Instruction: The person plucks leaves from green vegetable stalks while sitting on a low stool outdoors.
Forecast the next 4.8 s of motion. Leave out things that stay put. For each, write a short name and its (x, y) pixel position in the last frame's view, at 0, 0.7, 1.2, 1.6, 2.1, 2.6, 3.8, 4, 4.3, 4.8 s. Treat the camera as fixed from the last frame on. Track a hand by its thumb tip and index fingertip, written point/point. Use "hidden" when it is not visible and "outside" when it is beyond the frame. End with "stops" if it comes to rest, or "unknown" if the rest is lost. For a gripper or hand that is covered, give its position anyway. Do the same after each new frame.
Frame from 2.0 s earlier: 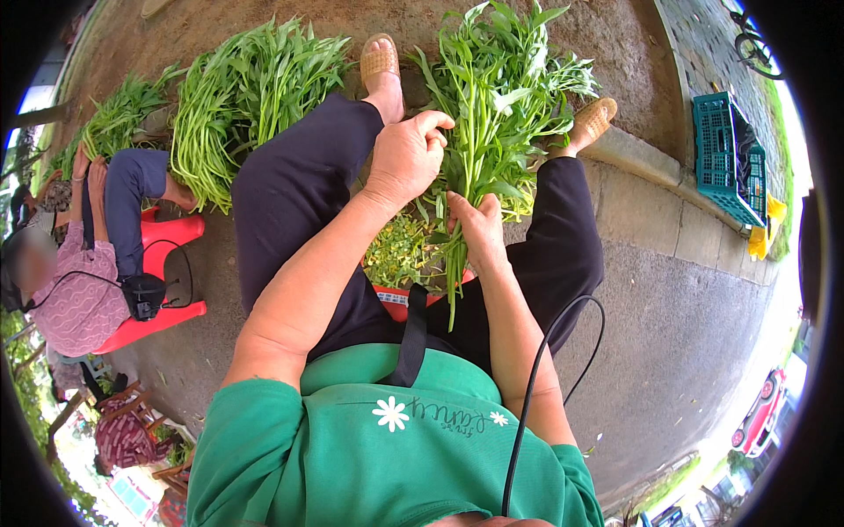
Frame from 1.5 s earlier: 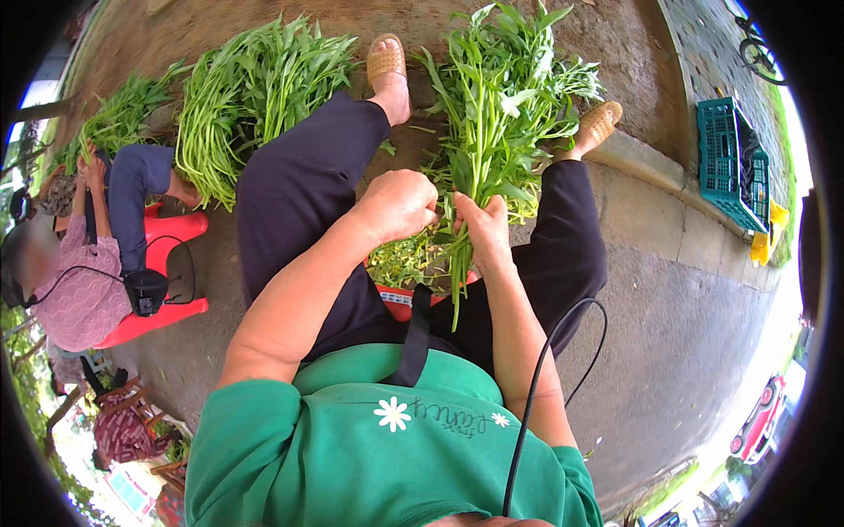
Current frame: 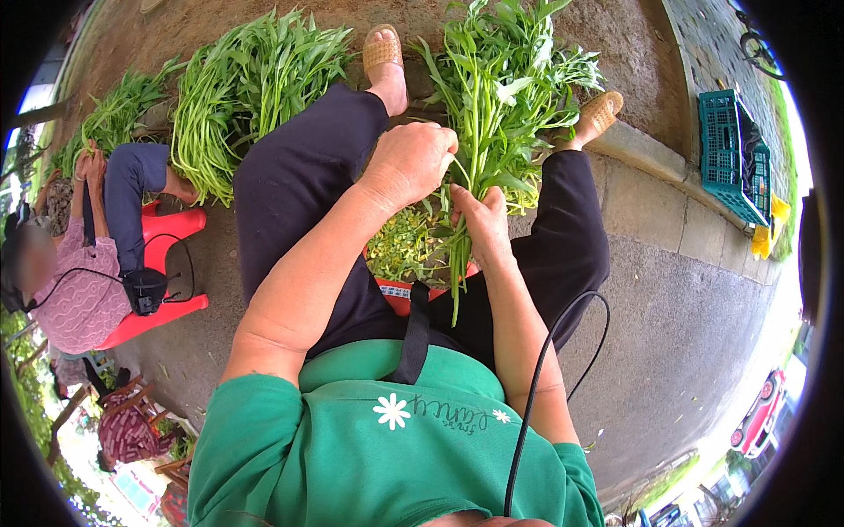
bunch of leafy green water spinach stalks: (480, 140) (485, 138) (483, 139) (509, 133) (529, 130) (530, 133) stops
left hand: (447, 154)/(445, 150) (455, 154)/(451, 153) (455, 148)/(455, 150) (447, 133)/(454, 128) (427, 229)/(422, 211) (464, 204)/(464, 175) (440, 163)/(439, 156) (427, 177)/(431, 171) (404, 220)/(414, 210) (439, 187)/(450, 154)
right hand: (454, 186)/(461, 195) (453, 184)/(463, 191) (454, 184)/(462, 192) (483, 175)/(474, 171) (526, 175)/(512, 163) stops

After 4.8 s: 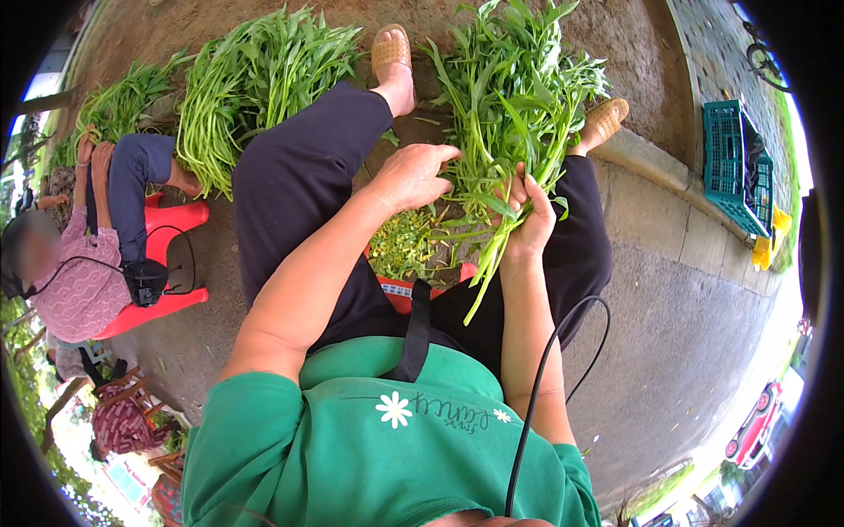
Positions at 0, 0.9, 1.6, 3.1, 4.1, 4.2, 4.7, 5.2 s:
left hand: (444, 187)/(456, 155) (470, 200)/(476, 188) (431, 135)/(432, 131) (421, 203)/(424, 192) (460, 187)/(463, 181) (456, 177)/(458, 173) (418, 113)/(423, 112) (423, 138)/(431, 136)

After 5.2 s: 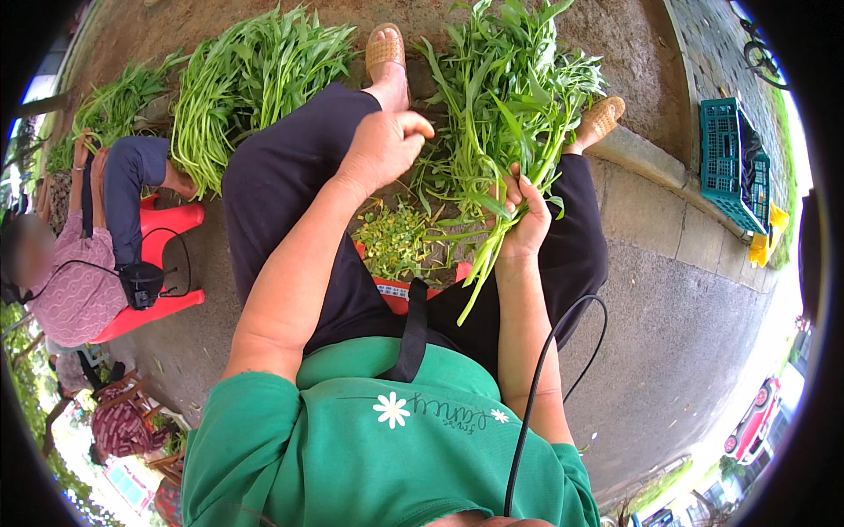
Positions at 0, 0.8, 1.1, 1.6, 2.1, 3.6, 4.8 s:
left hand: (418, 138)/(426, 136) (482, 159)/(483, 151) (475, 174)/(482, 166) (456, 200)/(479, 184) (462, 191)/(470, 185) (443, 151)/(443, 151) (407, 219)/(408, 213)
right hand: (525, 179)/(513, 168) (509, 178)/(498, 170) (503, 179)/(493, 171) stops

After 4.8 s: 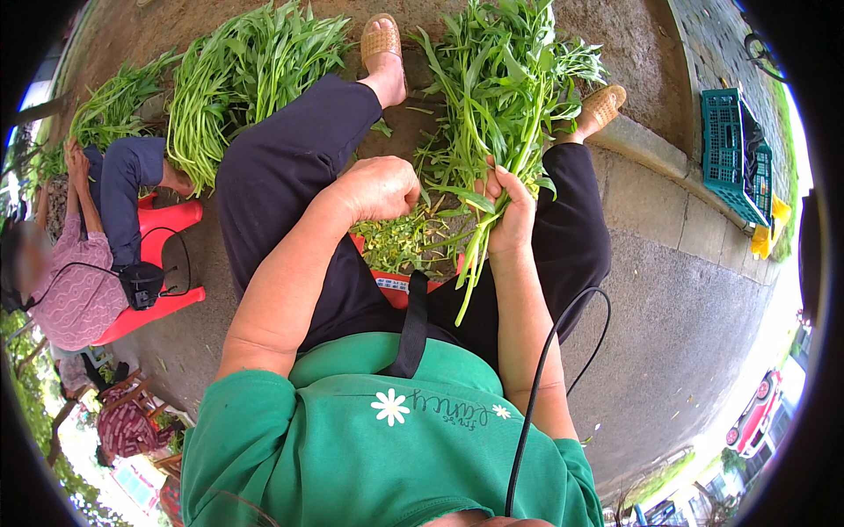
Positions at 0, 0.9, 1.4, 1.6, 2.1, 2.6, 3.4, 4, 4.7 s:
left hand: (405, 212)/(406, 205) (465, 165)/(470, 153) (468, 168)/(466, 162) (461, 165)/(459, 161) (447, 146)/(445, 145) (443, 139)/(443, 138) (434, 138)/(436, 140) (394, 206)/(407, 197) (459, 161)/(467, 151)

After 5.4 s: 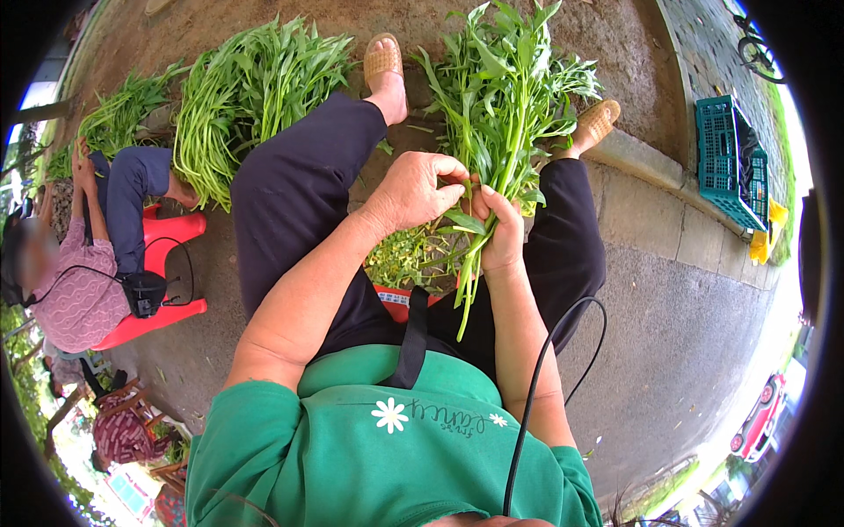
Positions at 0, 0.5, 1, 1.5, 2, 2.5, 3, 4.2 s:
left hand: (460, 190)/(465, 180) (453, 186)/(451, 180) (432, 184)/(431, 178) (428, 174)/(430, 171) (417, 193)/(414, 192) (399, 220)/(406, 220) (430, 169)/(434, 162) (445, 198)/(449, 193)

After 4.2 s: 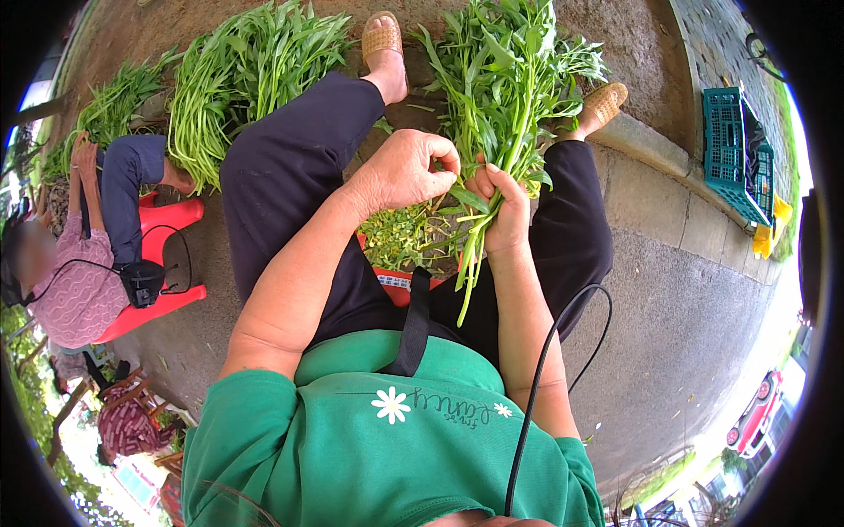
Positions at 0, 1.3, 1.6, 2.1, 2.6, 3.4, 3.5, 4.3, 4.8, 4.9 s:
bunch of leafy green water spinach stalks: (514, 132) (515, 131) (515, 132) (508, 133) (508, 133) (507, 133) (507, 134) (509, 124) stops
left hand: (447, 179)/(451, 173) (412, 206)/(411, 194) (400, 205)/(406, 196) (457, 172)/(467, 157) (454, 180)/(468, 158) (452, 180)/(463, 161) (449, 182)/(460, 166) (422, 191)/(439, 180) stops
right hand: (491, 166)/(478, 158) (490, 167)/(479, 159) (491, 167)/(479, 159) (486, 167)/(484, 183) (484, 168)/(486, 192) (481, 169)/(470, 162) stops

